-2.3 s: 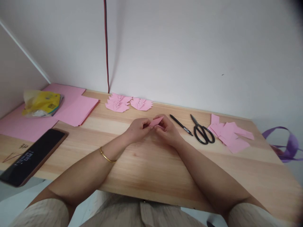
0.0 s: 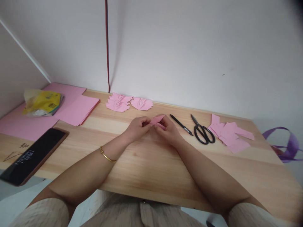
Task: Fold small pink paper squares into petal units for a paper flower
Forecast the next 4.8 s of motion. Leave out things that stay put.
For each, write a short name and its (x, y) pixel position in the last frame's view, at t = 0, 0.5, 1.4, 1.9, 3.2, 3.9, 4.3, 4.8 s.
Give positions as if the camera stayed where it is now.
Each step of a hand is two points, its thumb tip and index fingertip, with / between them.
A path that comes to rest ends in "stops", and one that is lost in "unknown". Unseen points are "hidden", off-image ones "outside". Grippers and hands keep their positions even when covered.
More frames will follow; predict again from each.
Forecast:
folded pink paper petal: (157, 120) (157, 121) (158, 122) (159, 122) (156, 127) (157, 127) (157, 125) (158, 124)
right hand: (155, 127)/(154, 121) (156, 128)/(154, 122) (156, 126)/(156, 119) (156, 125)/(155, 124) (156, 126)/(155, 126) (157, 126)/(156, 123) (158, 121)/(154, 123) (156, 122)/(154, 124)

